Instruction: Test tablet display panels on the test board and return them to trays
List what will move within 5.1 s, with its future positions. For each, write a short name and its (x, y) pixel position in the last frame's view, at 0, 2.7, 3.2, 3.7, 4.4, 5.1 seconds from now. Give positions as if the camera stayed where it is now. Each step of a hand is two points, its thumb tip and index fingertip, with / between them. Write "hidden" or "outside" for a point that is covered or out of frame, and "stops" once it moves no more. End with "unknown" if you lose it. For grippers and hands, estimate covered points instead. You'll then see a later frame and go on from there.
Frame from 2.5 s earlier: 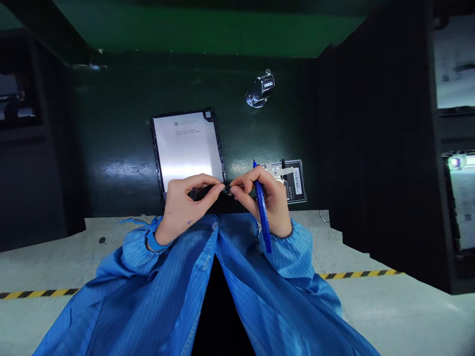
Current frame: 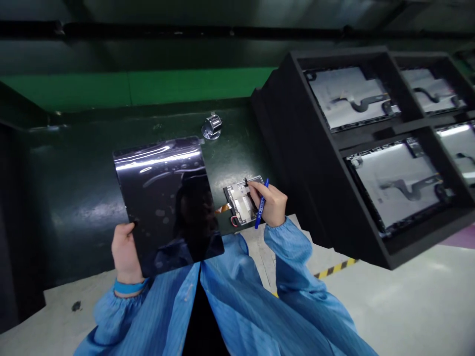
tablet display panel: hidden (194, 226) (205, 218) (207, 215) (210, 210) (210, 210)
blue marker pen: (262, 204) (387, 337) (259, 214) (248, 163) (239, 138) (239, 139)
clear protective film: hidden (207, 288) (188, 241) (133, 206) (126, 183) (125, 181)

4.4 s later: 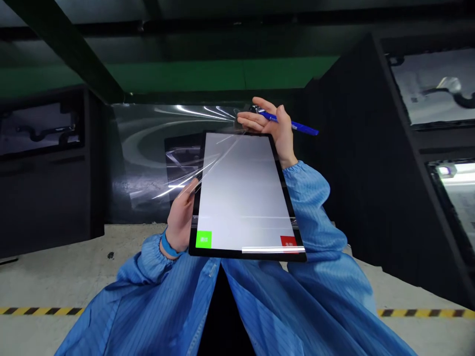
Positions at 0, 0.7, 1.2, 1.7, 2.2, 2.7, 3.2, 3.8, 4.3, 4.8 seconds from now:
tablet display panel: (243, 190) (243, 191) (237, 189) (231, 184) (232, 182) (232, 182) (231, 185) stops
blue marker pen: (288, 123) (287, 124) (286, 123) (291, 127) (289, 127) (288, 128) (269, 107) (245, 82) (266, 199) (297, 204)
clear protective film: (174, 153) (174, 152) (171, 157) (206, 151) (202, 150) (204, 148) (192, 155) (167, 157) (232, 186) (231, 185)
left hand: (198, 181)/(205, 172) (195, 179)/(206, 176) (193, 192)/(192, 180) (196, 189)/(204, 183) (196, 190)/(208, 178) (196, 189)/(208, 179) (197, 190)/(204, 184) (197, 191)/(200, 188) (200, 192)/(205, 192) (199, 192)/(203, 192)
right hand: (280, 98)/(254, 101) (274, 101)/(254, 103) (274, 105)/(255, 103) (277, 105)/(256, 104) (273, 109)/(256, 106) (271, 110)/(254, 108) (230, 94)/(219, 90) (175, 78)/(161, 55) (237, 185)/(236, 165) (279, 181)/(271, 174)

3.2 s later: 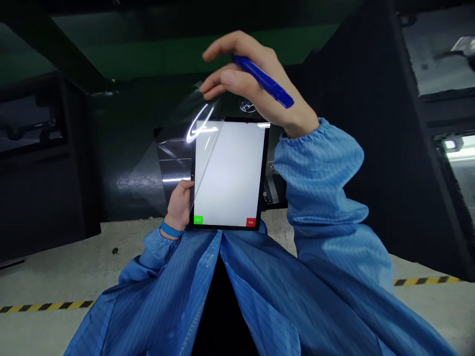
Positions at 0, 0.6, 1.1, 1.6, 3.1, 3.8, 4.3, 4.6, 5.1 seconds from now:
tablet display panel: (228, 174) (229, 175) (228, 177) (227, 177) (212, 225) (191, 186) (188, 182) (188, 182) (193, 184)
blue marker pen: (263, 81) (233, 48) (263, 186) (296, 189) (279, 181) (280, 165) (240, 182) (238, 186) (261, 118)
orange flex cable: hidden hidden hidden hidden hidden (252, 168) (225, 178) (224, 181) (233, 186)
clear protective film: (182, 143) (151, 147) (228, 175) (228, 174) hidden hidden hidden hidden hidden
right hand: (217, 68)/(205, 65) (145, 46)/(126, 16) (232, 173)/(230, 152) (277, 167)/(268, 160) (242, 170)/(234, 170) (245, 156)/(261, 147) (222, 173)/(238, 174) (220, 175)/(234, 178) (250, 116)/(252, 84)

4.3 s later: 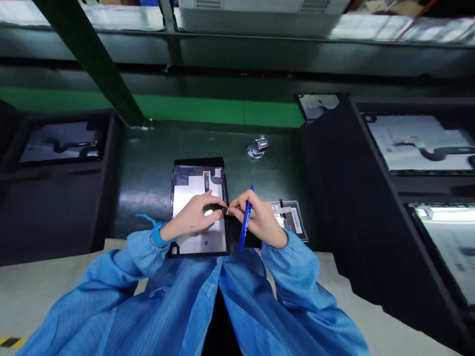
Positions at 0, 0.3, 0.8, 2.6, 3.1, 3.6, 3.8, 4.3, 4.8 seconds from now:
tablet display panel: (199, 210) (199, 210) (199, 212) hidden (83, 97) stops
tablet display panel: (199, 161) (199, 161) (199, 161) (199, 161) (202, 196) (172, 192) (200, 193) (216, 192) (216, 192)
blue marker pen: (246, 218) (244, 221) (266, 165) (263, 160) (258, 227) (291, 220) (284, 220) (264, 224) (265, 230)
orange flex cable: (232, 212) (230, 214) (238, 220) (238, 220) (233, 219) (267, 200) (261, 201) (243, 207) (241, 213)
left hand: (219, 211)/(228, 212) (224, 214)/(220, 218) (178, 203)/(167, 210) unknown
right hand: (231, 207)/(244, 210) (229, 208)/(241, 213) (258, 162)/(261, 139) (258, 152)/(257, 138) (239, 222)/(246, 221) (269, 199)/(283, 204) (262, 201)/(278, 206) (242, 210)/(244, 203) (241, 211)/(242, 215)

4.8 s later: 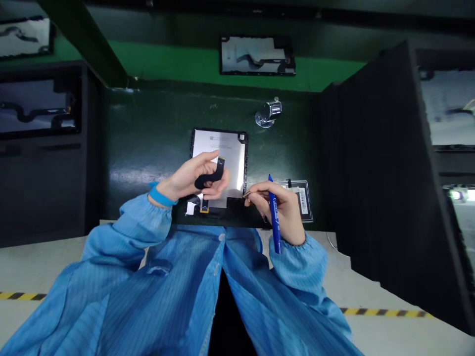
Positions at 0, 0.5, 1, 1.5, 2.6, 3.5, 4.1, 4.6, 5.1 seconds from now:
tablet display panel: (217, 173) (217, 173) (217, 173) (217, 173) (217, 173) (217, 173) (233, 194) (202, 157) (190, 165)
blue marker pen: (274, 214) (271, 219) (270, 218) (269, 218) (305, 267) (245, 223) (260, 249) (302, 242) (306, 206)
orange flex cable: (248, 196) (245, 198) (245, 196) (246, 196) (253, 185) stops
clear protective film: hidden hidden hidden hidden hidden hidden hidden (201, 157) (190, 165)
left hand: (229, 151)/(216, 190) (234, 190)/(233, 195) (235, 188)/(234, 196) (235, 193)/(234, 198) (197, 178)/(201, 156) (200, 183)/(200, 164) (197, 202)/(193, 176) (173, 175)/(176, 166) (154, 175)/(173, 163)
right hand: (247, 193)/(248, 196) (244, 197)/(244, 199) (244, 195)/(244, 198) (243, 195)/(243, 199) (253, 216)/(254, 222) (218, 201)/(223, 208) (248, 229)/(238, 216) (283, 227)/(254, 208) (297, 187)/(290, 184)

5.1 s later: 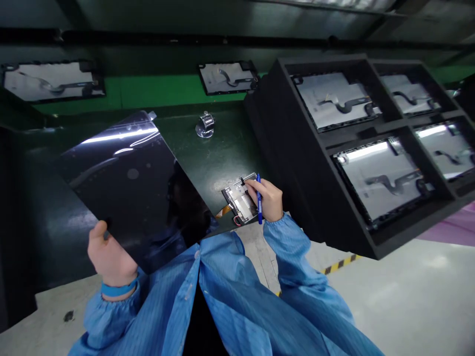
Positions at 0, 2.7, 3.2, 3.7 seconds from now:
tablet display panel: (141, 193) (198, 212) (190, 216) (198, 214)
blue marker pen: (259, 199) (297, 287) (279, 305) (247, 155)
clear protective film: (141, 193) (223, 269) (204, 271) (179, 198)
left hand: (98, 217)/(120, 197) (152, 245)/(163, 231) (152, 239)/(161, 240) (163, 228)/(172, 225)
right hand: (247, 184)/(243, 182) (256, 304)/(297, 298) outside/(287, 321) (190, 121)/(196, 139)

